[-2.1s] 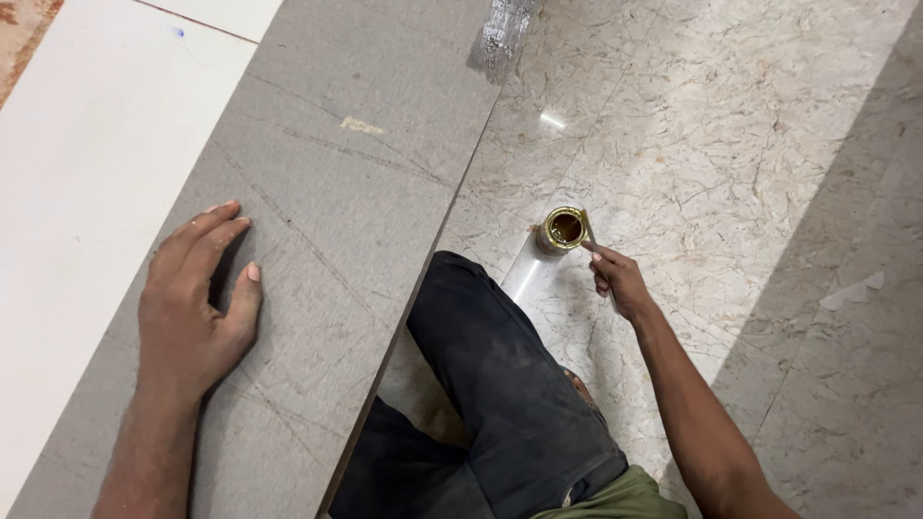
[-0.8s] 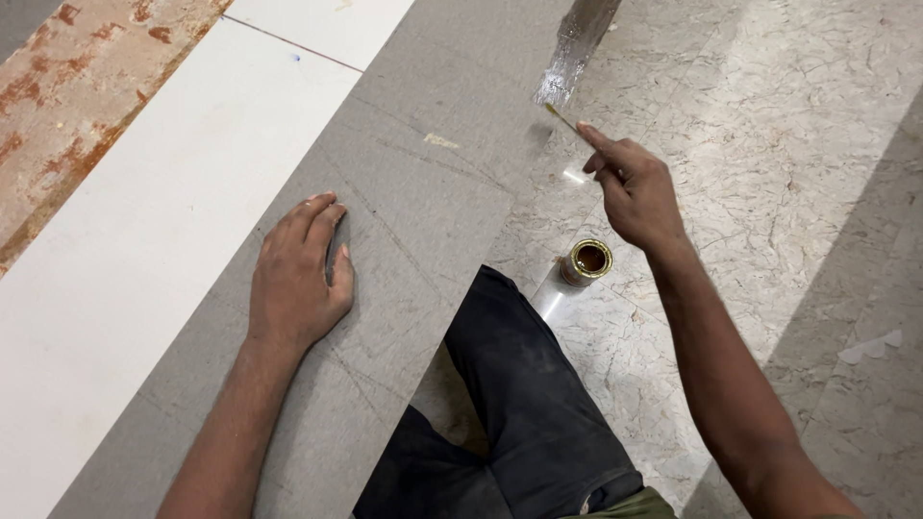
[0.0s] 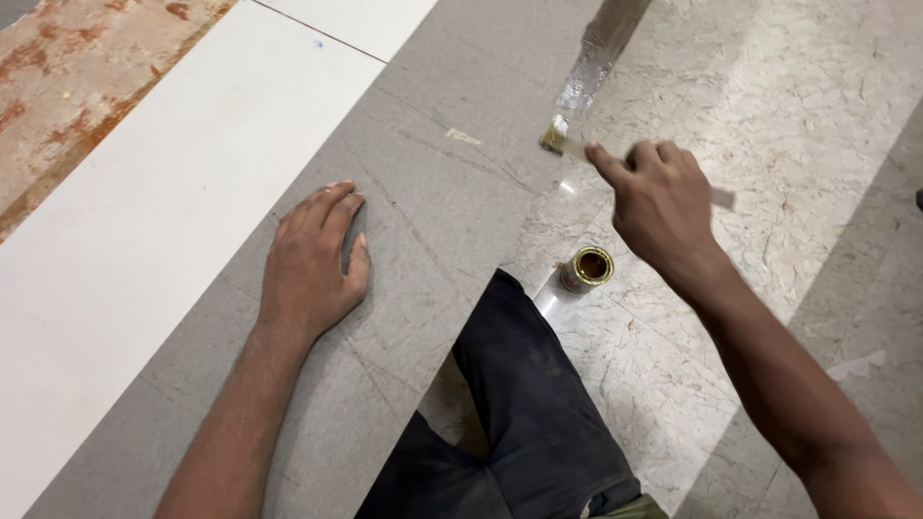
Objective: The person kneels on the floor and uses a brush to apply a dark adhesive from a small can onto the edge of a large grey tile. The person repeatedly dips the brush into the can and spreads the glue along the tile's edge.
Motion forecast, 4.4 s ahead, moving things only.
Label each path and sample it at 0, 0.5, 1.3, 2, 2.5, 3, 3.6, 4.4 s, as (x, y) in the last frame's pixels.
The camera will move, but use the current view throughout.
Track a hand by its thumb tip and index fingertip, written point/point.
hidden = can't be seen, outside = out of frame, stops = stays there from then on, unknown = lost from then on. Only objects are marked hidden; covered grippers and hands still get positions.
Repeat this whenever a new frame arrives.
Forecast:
flat white glue spreader strip: (575, 148) (597, 177) (580, 90) (576, 122) (519, 196) (571, 114) (593, 136) (574, 89)
left hand: (354, 241)/(354, 196) (355, 242)/(353, 197) (351, 235)/(351, 190) (355, 232)/(354, 188) (357, 229)/(353, 187) (363, 228)/(358, 187) (369, 227)/(365, 185) (371, 228)/(365, 189)
right hand: (620, 154)/(596, 138) (613, 175)/(617, 202) (623, 126)/(584, 107) (626, 139)/(581, 118) (584, 215)/(544, 199) (597, 137)/(559, 125) (641, 133)/(606, 119) (641, 117)/(596, 101)

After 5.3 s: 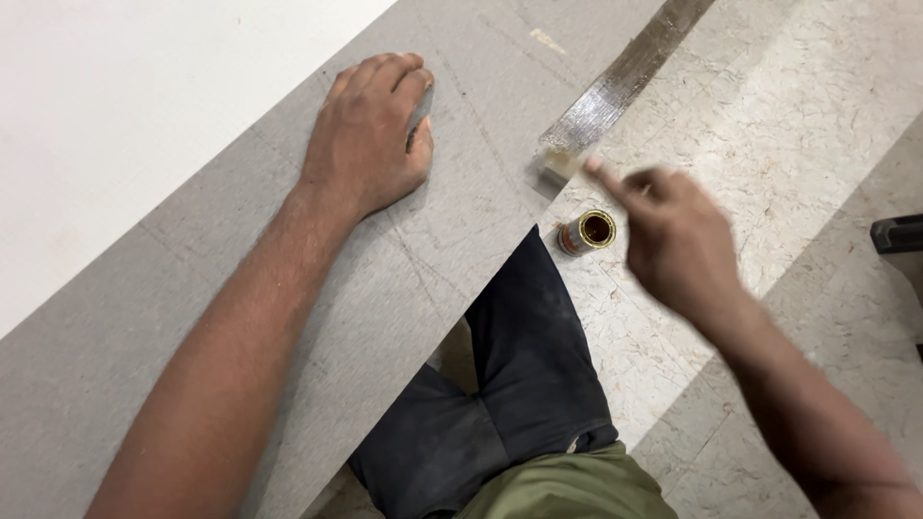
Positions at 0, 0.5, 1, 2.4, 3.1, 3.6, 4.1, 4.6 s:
flat white glue spreader strip: (574, 164) (615, 79) (563, 166) (590, 207) (595, 238) (525, 198) (513, 242) (567, 190)
left hand: (416, 123)/(419, 75) (418, 118)/(420, 73) (422, 117)/(421, 73) (411, 76)/(426, 72) (418, 78)/(433, 75) (417, 81)/(430, 79) stops
right hand: (627, 179)/(594, 155) (666, 114)/(632, 96) (608, 196)/(568, 166) (625, 225)/(573, 194) (597, 219)/(596, 238) (580, 240)/(547, 218) (573, 250)/(536, 224) (604, 238)/(571, 207)

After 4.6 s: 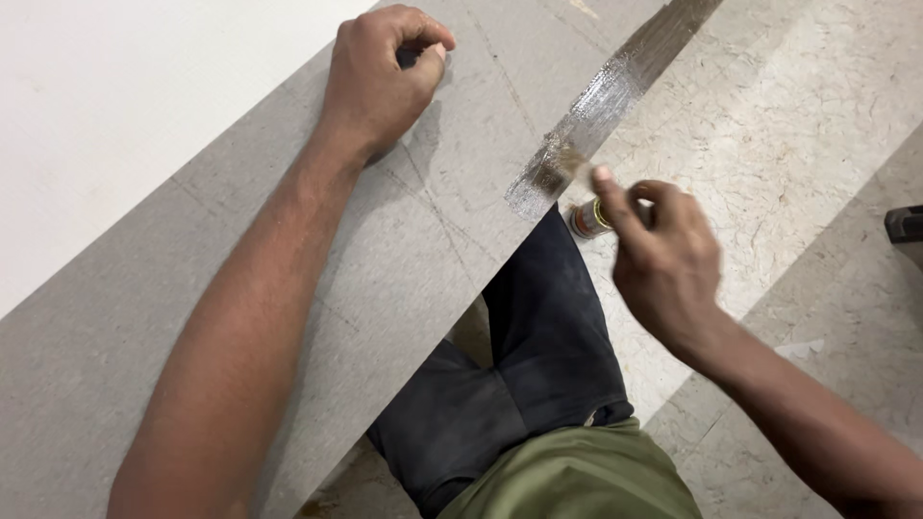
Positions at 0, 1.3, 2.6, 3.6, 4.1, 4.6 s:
flat white glue spreader strip: (583, 172) (539, 202) (681, 225) (628, 227) (597, 238) (623, 251)
left hand: (433, 52)/(448, 51) (445, 45)/(461, 42) (469, 107)/(485, 25) (501, 75)/outside (513, 90)/(524, 19) (519, 87)/(531, 23)
right hand: (618, 224)/(586, 190) (603, 251)/(566, 216) (687, 262)/(689, 200) (648, 233)/(646, 232) (609, 233)/(611, 232) (640, 261)/(641, 261)

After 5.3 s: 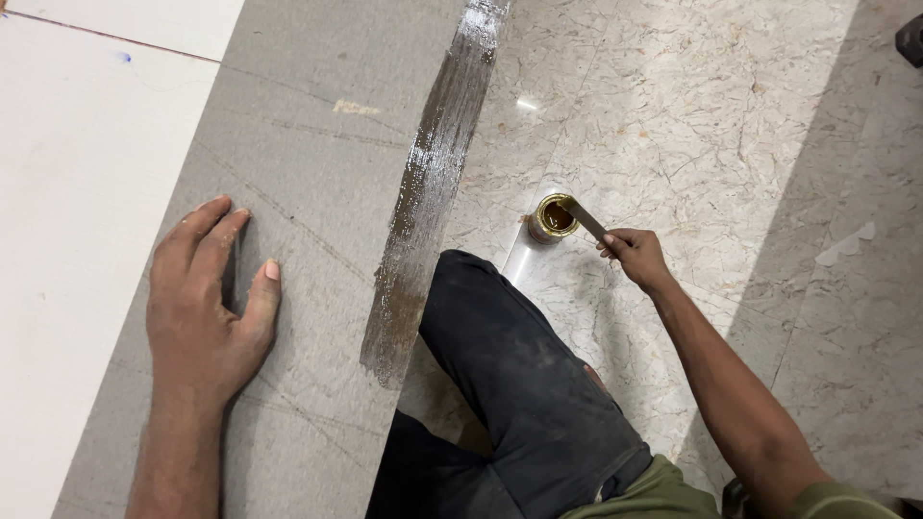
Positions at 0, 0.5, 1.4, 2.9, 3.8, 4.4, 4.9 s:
flat white glue spreader strip: (591, 225) (598, 238) (552, 281) (399, 485) (397, 379) (379, 339) (333, 497)
left hand: (269, 272)/(240, 219) (259, 264)/(233, 210) (178, 349)/(124, 271) outside outside outside outside
right hand: (604, 235)/(598, 238) (601, 239)/(580, 244) (557, 306)/(539, 259) outside/(432, 498) (467, 422)/(410, 386) (461, 392)/(395, 355) outside/(354, 502)

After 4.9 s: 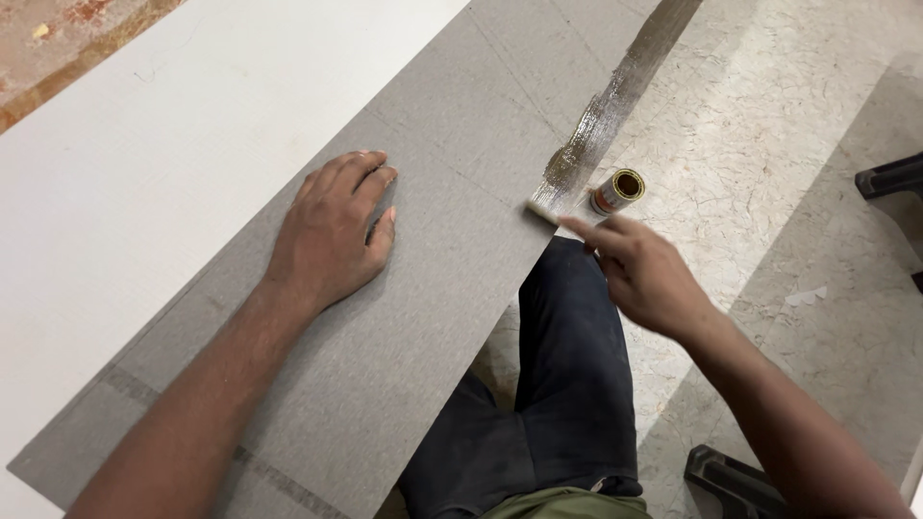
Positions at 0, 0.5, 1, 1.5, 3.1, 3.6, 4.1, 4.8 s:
flat white glue spreader strip: (548, 215) (527, 243) (553, 208) (544, 230) hidden (563, 164) (520, 254) (512, 249)
left hand: (384, 216)/(384, 172) (387, 218)/(387, 174) (389, 212)/(391, 167) (391, 211)/(392, 168) (421, 201)/(422, 150) (404, 181)/(409, 135) (411, 181)/(412, 138) (409, 154)/(409, 119)
right hand: (609, 248)/(567, 217) (599, 270)/(542, 243) (601, 256)/(570, 224) (598, 243)/(560, 216) unknown

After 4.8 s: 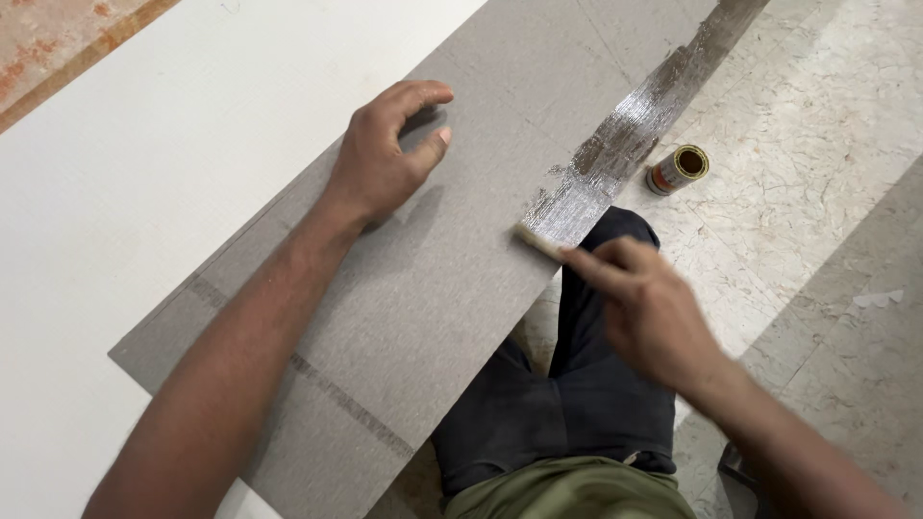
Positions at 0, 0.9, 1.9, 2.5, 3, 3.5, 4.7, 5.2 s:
flat white glue spreader strip: (545, 245) (524, 299) (540, 301) (544, 274) (500, 330) (523, 310) (510, 314) (500, 366)
left hand: (443, 140)/(447, 101) (435, 122)/(447, 97) (439, 121)/(450, 102) (441, 117)/(448, 98) (433, 115)/(444, 97) (418, 101)/(428, 94) (402, 92)/(416, 111) (391, 91)/(409, 101)
right hand: (611, 289)/(566, 267) (603, 329)/(547, 306) (624, 337)/(564, 307) (609, 288)/(561, 273) (582, 363)/(530, 338) (590, 331)/(532, 307) (582, 351)/(527, 325) (574, 378)/(516, 353)

